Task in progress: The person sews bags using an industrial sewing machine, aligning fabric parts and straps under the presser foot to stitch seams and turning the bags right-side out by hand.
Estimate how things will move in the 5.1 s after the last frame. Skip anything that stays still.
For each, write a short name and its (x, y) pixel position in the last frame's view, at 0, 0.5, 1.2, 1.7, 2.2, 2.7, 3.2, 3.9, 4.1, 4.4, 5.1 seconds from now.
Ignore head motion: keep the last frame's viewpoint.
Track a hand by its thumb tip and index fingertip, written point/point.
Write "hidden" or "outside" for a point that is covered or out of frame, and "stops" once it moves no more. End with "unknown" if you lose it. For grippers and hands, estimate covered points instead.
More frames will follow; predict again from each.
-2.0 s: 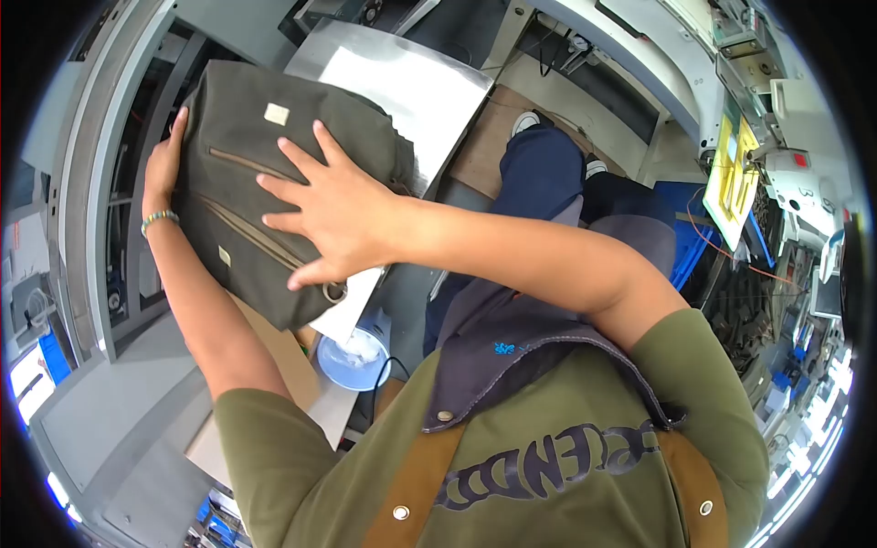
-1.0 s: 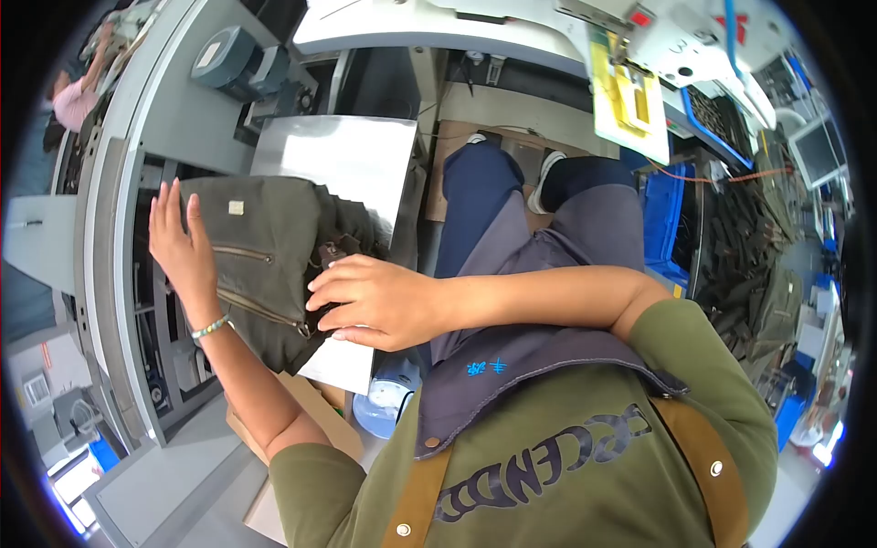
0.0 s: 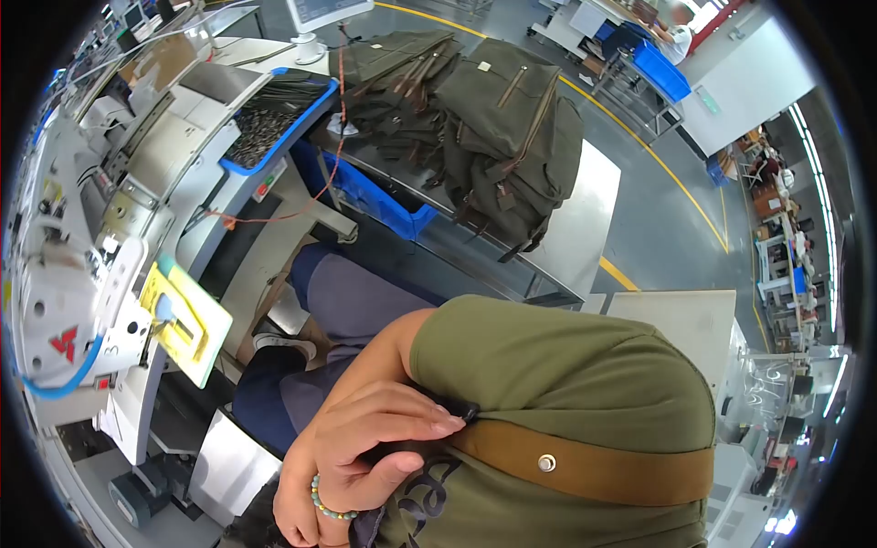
olive green zippered canvas bag: (502, 99) (502, 99) (498, 99) (308, 248) (310, 320) (346, 293) (357, 313) (274, 379) (281, 426) (300, 384) (322, 425)
left hand: (420, 459)/(443, 427) (329, 387)/(332, 373) (421, 536)/outside (340, 309)/(325, 259) (281, 346)/(261, 377) (327, 322)/(337, 292) (310, 313)/(328, 303) (179, 383)/(203, 397) (255, 410)/(232, 434) (337, 426)/(297, 441) (324, 434)/(289, 437)
right hand: (289, 527)/(288, 524) (402, 183)/(390, 201) (529, 94)/(534, 106) (351, 276)/(346, 266) (348, 262)/(343, 260) (224, 312)/(229, 315) (213, 355)/(231, 365) (197, 357)/(206, 338) (267, 407)/(275, 406) (331, 446)/(334, 445) (337, 457)/(335, 455)

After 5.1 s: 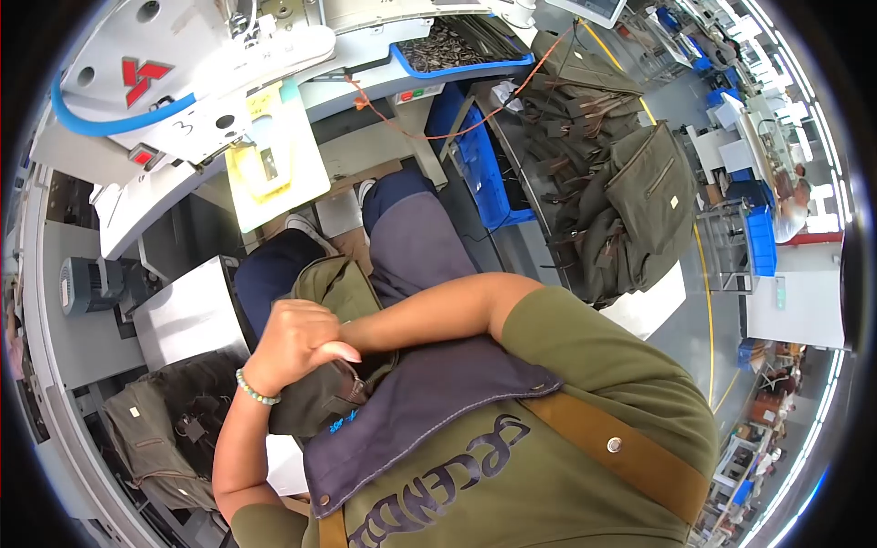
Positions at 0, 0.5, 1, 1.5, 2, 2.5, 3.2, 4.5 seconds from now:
olive green zippered canvas bag: (329, 342) (324, 314) (324, 303) (328, 307) (326, 318) (334, 329) (326, 334) (335, 330)
short olive webbing strap: hidden hidden (480, 36) (452, 90) (446, 103) (387, 304) (409, 300) (329, 255)
small metal strap ring: hidden (486, 52) hidden hidden hidden (321, 272) (293, 278) (325, 257)
left hand: (355, 363)/(310, 342) (315, 302)/(304, 320) (316, 284)/(307, 309) (323, 285)/(316, 309) (317, 279)/(325, 283) (324, 277)/(333, 285) (283, 271)/(302, 270) (276, 278)/(292, 274)
right hand: (315, 377)/(313, 373) (480, 52)/(483, 53) (493, 28)/(499, 30) (444, 54)/(444, 52) (438, 60)/(440, 62) (334, 275)/(331, 269) (419, 313)/(396, 312) (338, 243)/(321, 241)

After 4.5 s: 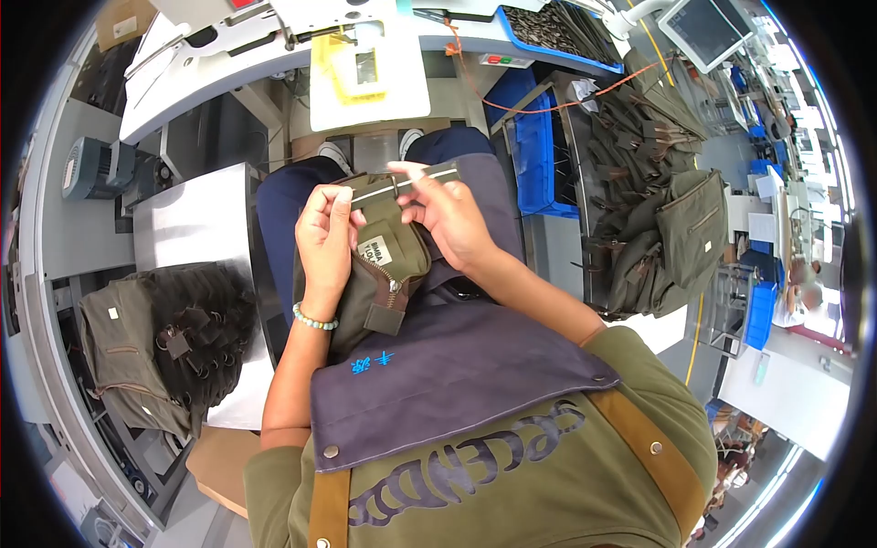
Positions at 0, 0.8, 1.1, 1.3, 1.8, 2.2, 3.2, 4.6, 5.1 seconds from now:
olive green zippered canvas bag: (380, 267) (354, 245) (331, 208) (326, 194) (344, 215) (367, 232) (382, 191) stops
short olive webbing strap: (400, 184) (501, 33) (453, 34) (424, 37) (364, 49) (368, 56) stops
small metal strap ring: (395, 185) (495, 32) hidden hidden hidden hidden hidden hidden hidden
left hand: (333, 191)/(351, 193) (305, 146)/(315, 140) (309, 82)/(310, 76) (301, 75)/(301, 95) (349, 217)/(322, 222) (380, 220)/(341, 227) (402, 148)/(366, 155) (385, 142)/(352, 140) (374, 137)/(345, 143)
right hand: (415, 174)/(393, 167) (502, 31)/(487, 23) outside outside outside (383, 12)/(387, 10) (354, 25)/(365, 10) (439, 37)/(432, 18) (400, 83)/(381, 58)

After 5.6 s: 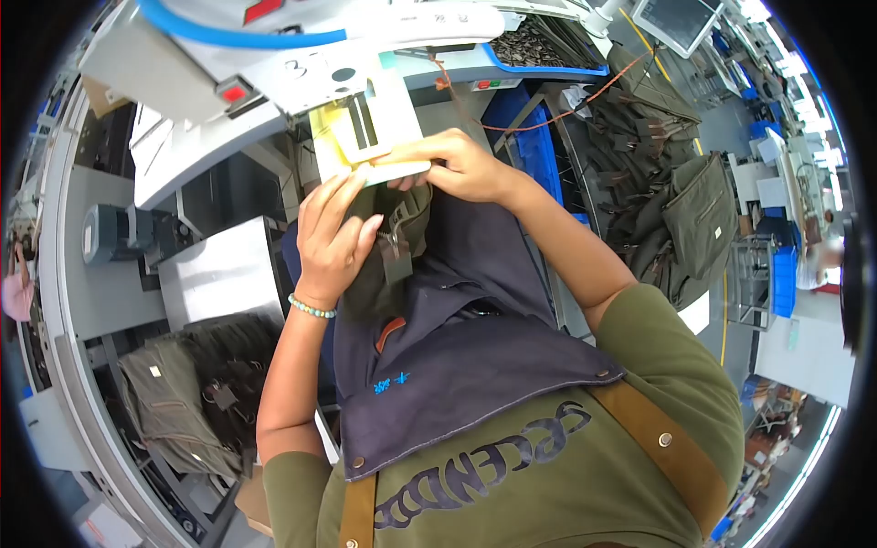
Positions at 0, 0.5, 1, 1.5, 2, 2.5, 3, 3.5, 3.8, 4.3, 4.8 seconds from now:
olive green zippered canvas bag: (389, 249) (455, 245) (485, 276) (442, 260) (415, 275) (410, 276) (399, 253) (391, 234) (385, 221) (377, 193) (373, 192)
left hand: (377, 214)/(354, 225) (373, 207)/(371, 221) (455, 248)/(466, 237) (377, 228)/(367, 209) (384, 207)/(384, 225) (375, 225)/(366, 236) (347, 197)/(335, 198) (330, 177)/(309, 180) (326, 168)/(305, 172) (316, 127)/(306, 127) (317, 125)/(312, 133)
right hand: (419, 168)/(384, 156) (447, 182)/(462, 178) (396, 203)/(398, 207) (420, 157)/(413, 169) (411, 216)/(419, 223) (413, 199)/(416, 218) (412, 173)/(418, 164) (410, 147)/(422, 137) (403, 137)/(422, 127) (399, 105)/(396, 89) (396, 97)/(428, 117)

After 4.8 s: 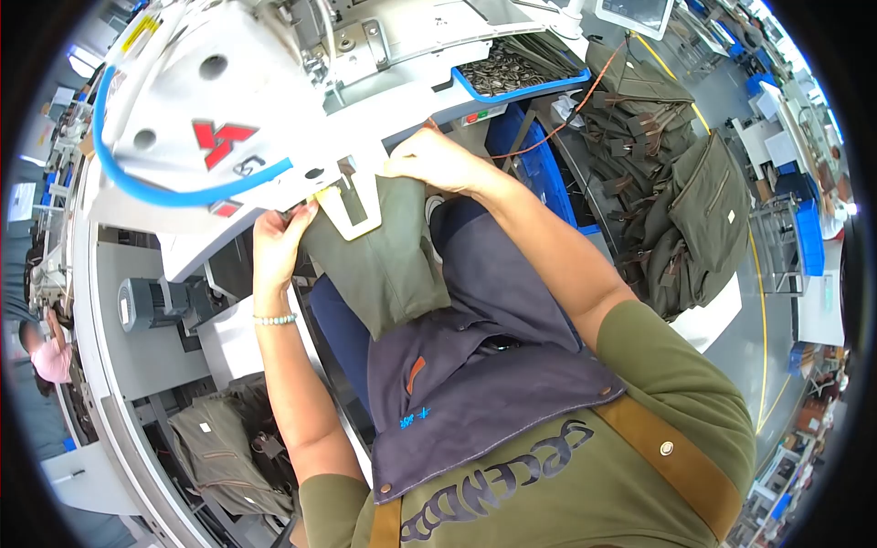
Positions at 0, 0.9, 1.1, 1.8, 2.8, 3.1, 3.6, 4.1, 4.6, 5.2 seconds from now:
olive green zippered canvas bag: (380, 253) (378, 250) (378, 249) (377, 251) (376, 252) (377, 253) (375, 254) (389, 258) (418, 278) (408, 241)
left hand: (313, 206)/(311, 212) (310, 204)/(305, 188) (309, 203)/(308, 192) (305, 206)/(312, 197) (302, 203)/(309, 198) (303, 202)/(311, 198) (309, 233)/(330, 221) (367, 266)/(387, 252) (351, 344)/(349, 313) (316, 259)/(298, 253)
right hand: (377, 168)/(413, 178) (378, 160)/(388, 177) (377, 164)/(391, 179) (380, 167)/(391, 181) (386, 160)/(377, 167) (386, 160)/(380, 170) (372, 193)/(357, 193) (424, 229)/(417, 235) (441, 232)/(424, 197) (422, 220)/(387, 211)

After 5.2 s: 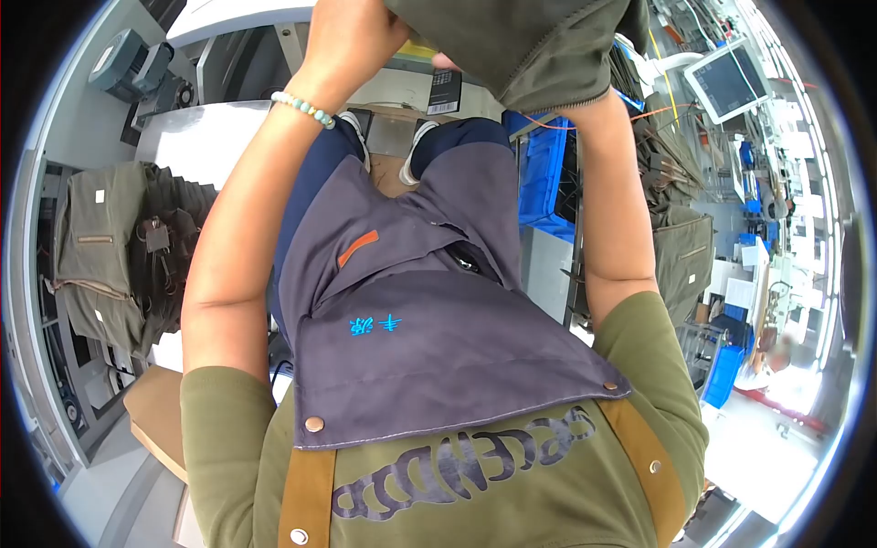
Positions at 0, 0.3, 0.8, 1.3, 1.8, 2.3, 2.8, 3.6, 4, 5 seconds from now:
olive green zippered canvas bag: (514, 48) (539, 34) (534, 19) (434, 60) (428, 70) (442, 65) (442, 78) (449, 86) (439, 77) (438, 80)
left hand: (409, 14)/outside outside (396, 27)/(396, 16) (358, 30)/(367, 15) (389, 60)/(377, 74) outside (430, 7)/outside (424, 7)/outside (431, 4)/outside (429, 4)/outside
right hand: (499, 67)/(482, 37) (478, 43)/(467, 22) (505, 42)/(503, 39) (525, 60)/(520, 61) (499, 28)/(490, 35) outside outside outside outside outside

